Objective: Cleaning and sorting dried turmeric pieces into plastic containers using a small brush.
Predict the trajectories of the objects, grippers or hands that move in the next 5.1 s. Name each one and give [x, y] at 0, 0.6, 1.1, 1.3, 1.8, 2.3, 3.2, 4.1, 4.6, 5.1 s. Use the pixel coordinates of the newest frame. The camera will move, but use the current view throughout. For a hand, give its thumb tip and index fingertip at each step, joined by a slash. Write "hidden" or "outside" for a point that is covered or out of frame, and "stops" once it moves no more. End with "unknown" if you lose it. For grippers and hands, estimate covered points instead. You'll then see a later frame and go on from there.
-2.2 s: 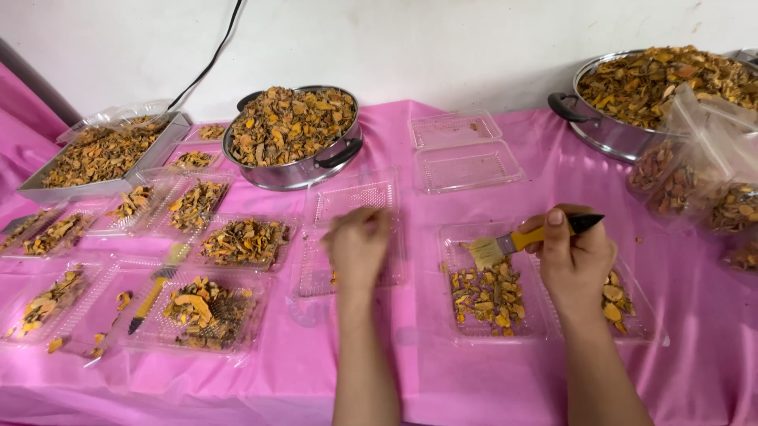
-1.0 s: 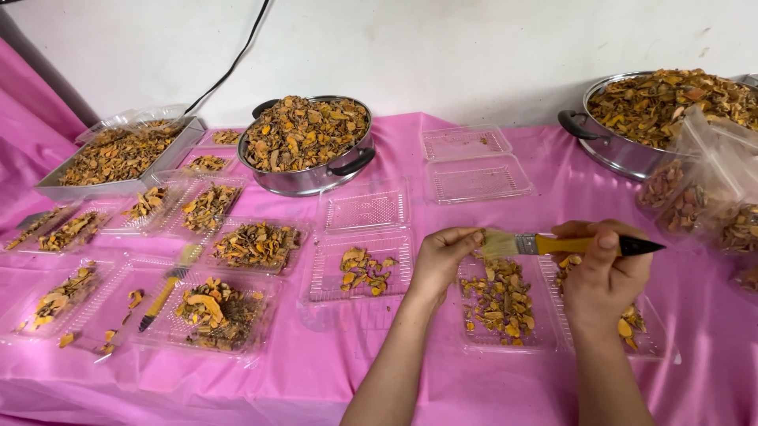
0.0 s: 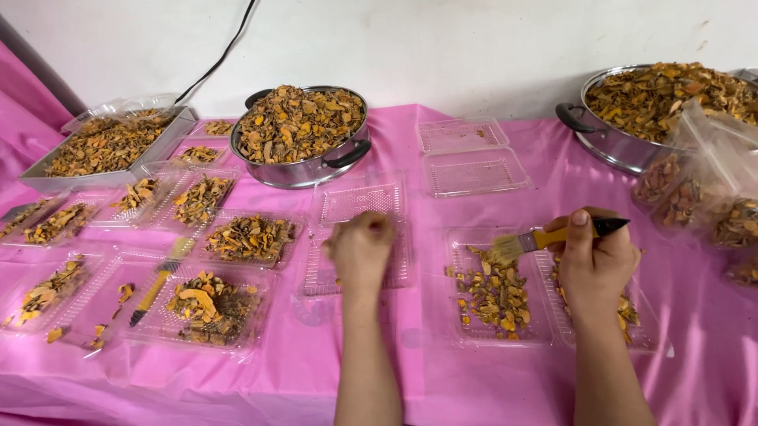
yellow-handled brush with black tip: [554, 237] [554, 234] [574, 238] [590, 237] [578, 268] [593, 280] [586, 273] [596, 280] [591, 277] [560, 290]
dried turmeric piece: hidden hidden [491, 239] [487, 233] [382, 234] hidden hidden hidden hidden hidden
left hand: [390, 229]/[391, 228] [486, 298]/[485, 296] [489, 242]/[497, 236] [485, 233]/[492, 228] [387, 249]/[394, 243] [449, 291]/[454, 296] [492, 244]/[497, 234] [514, 292]/[498, 273] [508, 294]/[493, 288] [488, 236]/[494, 231]
right hand: [578, 211]/[571, 222] [576, 208]/[573, 220] [597, 233]/[586, 232] [624, 232]/[608, 234] [607, 248]/[598, 256] [628, 260]/[621, 267] [618, 277]/[598, 274] [637, 274]/[626, 280] [631, 279]/[622, 280] [592, 283]/[570, 285]

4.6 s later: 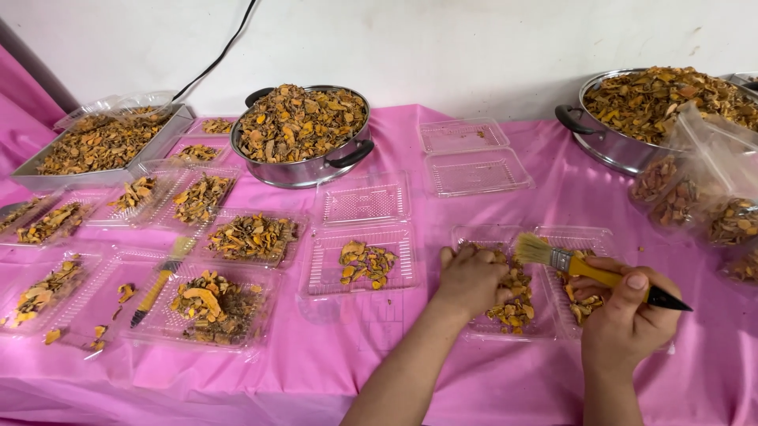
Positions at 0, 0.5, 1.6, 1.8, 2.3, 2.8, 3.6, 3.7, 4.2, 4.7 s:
yellow-handled brush with black tip: [597, 272] [568, 285] [602, 286] [614, 292] [561, 290] [603, 288] [560, 281] [568, 283] [595, 293] [578, 297]
dried turmeric piece: hidden hidden hidden hidden [499, 239] [502, 241] [489, 224] [448, 214] hidden hidden
left hand: [511, 290]/[496, 285] [493, 233]/[498, 228] [429, 265]/[431, 245] [454, 310]/[464, 307] [499, 244]/[502, 233] [502, 239]/[510, 239] [482, 229]/[487, 225] [443, 217]/[446, 212] [512, 299]/[493, 266] [507, 252]/[511, 250]
right hand: [637, 274]/[627, 275] [600, 278]/[577, 281] [641, 282]/[619, 282] [658, 286]/[637, 288] [597, 282]/[585, 281] [640, 303]/[624, 292] [590, 283]/[563, 274] [597, 284]/[567, 280] [632, 295]/[615, 295] [613, 299]/[600, 299]

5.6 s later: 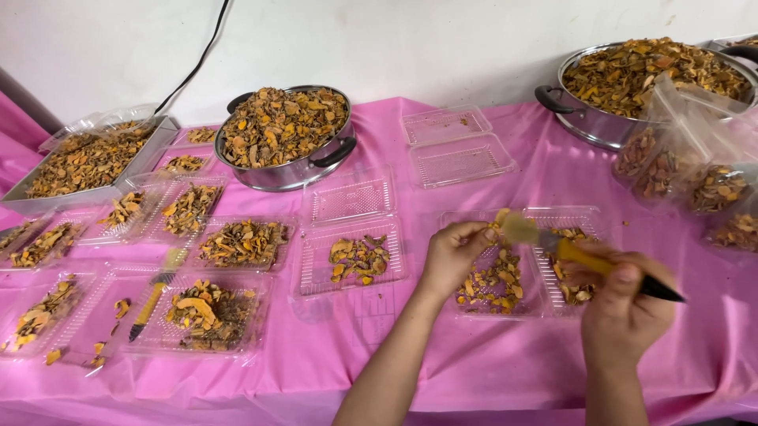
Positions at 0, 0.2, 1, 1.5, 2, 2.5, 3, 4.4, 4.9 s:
yellow-handled brush with black tip: [589, 258] [593, 264] [584, 254] [577, 271] [591, 277] [584, 273] [557, 276] [591, 268] [584, 276]
long dried turmeric slice: [499, 221] [490, 217] [490, 230] [378, 222] hidden hidden hidden hidden hidden
dried turmeric piece: hidden hidden hidden hidden hidden [489, 239] [445, 216] hidden hidden
left hand: [490, 234]/[495, 226] [485, 229]/[489, 219] [487, 232]/[494, 225] [390, 238]/[389, 226] [453, 276]/[455, 283] [485, 238]/[492, 233] [443, 219]/[442, 217] [484, 240]/[496, 233] [433, 254]/[426, 247]
right hand: [619, 265]/[594, 262] [630, 263]/[618, 260] [605, 257]/[582, 256] [611, 261]/[599, 266] [624, 267]/[612, 269] [609, 284]/[586, 271] [587, 269]/[579, 270] [625, 276]/[610, 271] [622, 273]/[609, 271]

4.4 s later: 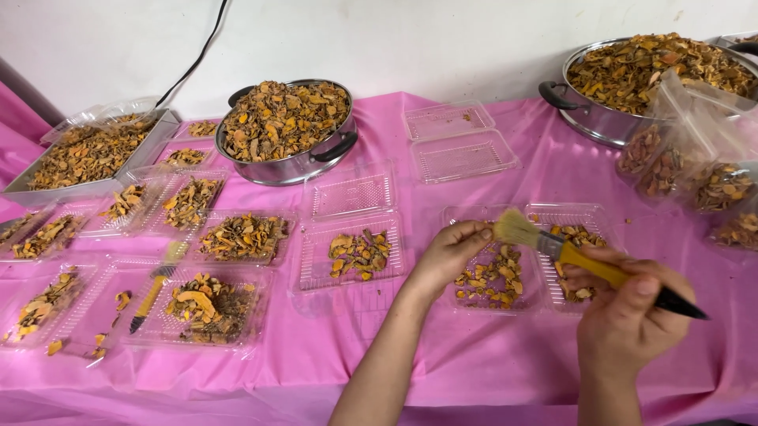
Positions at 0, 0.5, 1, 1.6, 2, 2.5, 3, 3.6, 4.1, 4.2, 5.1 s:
yellow-handled brush with black tip: [595, 265] [587, 274] [575, 278] [545, 273] [557, 282] [564, 283] [582, 278] [589, 291] [591, 300] [596, 299] [548, 223]
dried turmeric piece: hidden hidden [492, 242] [475, 230] hidden hidden hidden hidden hidden hidden hidden
left hand: [486, 237]/[498, 230] [434, 250]/[428, 243] [484, 250]/[493, 246] [471, 236]/[476, 239] [411, 246]/[408, 229] [474, 273]/[479, 282] [487, 239]/[498, 223] [385, 221]/[386, 225] [464, 240]/[467, 237] [468, 241]/[472, 242] [480, 207]/[485, 197]
right hand: [629, 274]/[613, 269] [625, 270]/[612, 269] [610, 277]/[601, 276] [570, 272]/[551, 270] [593, 279]/[588, 280] [598, 285]/[595, 284] [610, 292]/[593, 279] [636, 285]/[619, 286] [643, 290]/[625, 293] [644, 291]/[626, 294] [581, 192]/[565, 204]

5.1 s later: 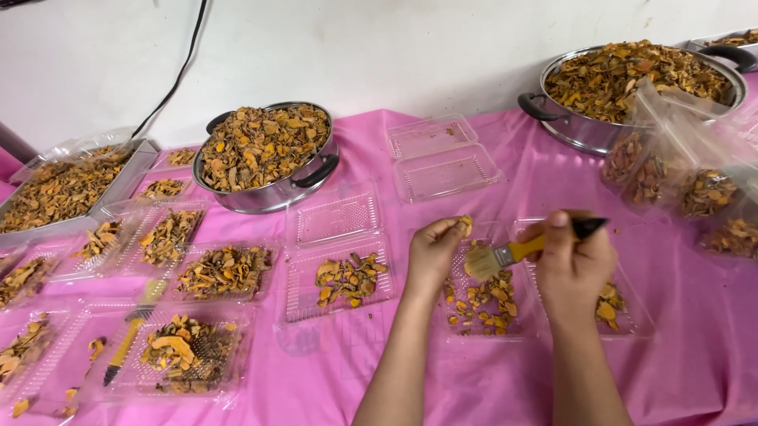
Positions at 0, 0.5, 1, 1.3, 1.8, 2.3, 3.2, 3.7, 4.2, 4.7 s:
yellow-handled brush with black tip: [533, 245] [543, 235] [541, 235] [539, 235] [520, 236] [537, 235] [524, 239] [535, 236] [541, 238] [556, 237]
dried turmeric piece: hidden hidden hidden hidden [450, 231] [463, 252] [419, 223] hidden hidden hidden
left hand: [465, 227]/[470, 215] [460, 230]/[464, 217] [376, 248]/[371, 230] [471, 276]/[463, 281] [461, 240]/[457, 227] [464, 258]/[472, 253] [419, 226]/[419, 223] [336, 253]/[342, 248] [362, 247]/[361, 233] [484, 266]/[481, 261]
right hand: [564, 212]/[549, 224] [572, 230]/[557, 230] [570, 206]/[560, 216] [566, 203]/[554, 217] [541, 212]/[530, 225] [569, 209]/[552, 218] [549, 210]/[537, 224] [564, 211]/[557, 218] [569, 210]/[560, 218] [589, 210]/[579, 217]

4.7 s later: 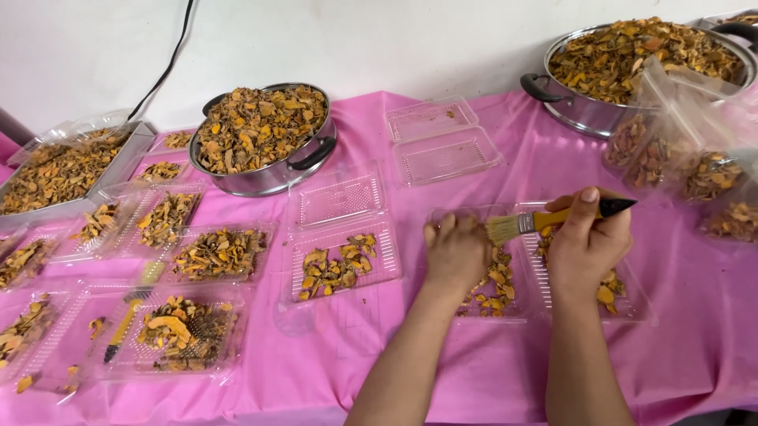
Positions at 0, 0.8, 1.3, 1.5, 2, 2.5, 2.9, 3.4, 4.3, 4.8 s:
yellow-handled brush with black tip: [555, 218] [538, 212] [550, 208] [554, 211] [555, 203] [532, 214] [540, 212] [542, 208] [522, 222] [528, 219]
dried turmeric piece: hidden hidden hidden hidden hidden hidden hidden [467, 215] [412, 193] hidden
left hand: [483, 250]/[480, 244] [454, 206]/[462, 218] [471, 221]/[481, 205] [467, 220]/[475, 208] [453, 215]/[464, 202] [370, 223]/[375, 222] [458, 262]/[466, 259] [465, 220]/[472, 213] [411, 198]/[413, 189] [438, 247]/[440, 234]
right hand: [590, 190]/[580, 198] [567, 205]/[560, 200] [597, 189]/[578, 198] [607, 192]/[587, 201] [609, 189]/[584, 193] [569, 182]/[551, 198] [577, 181]/[563, 197] [576, 186]/[560, 199] [547, 190]/[535, 203] [555, 185]/[540, 199]

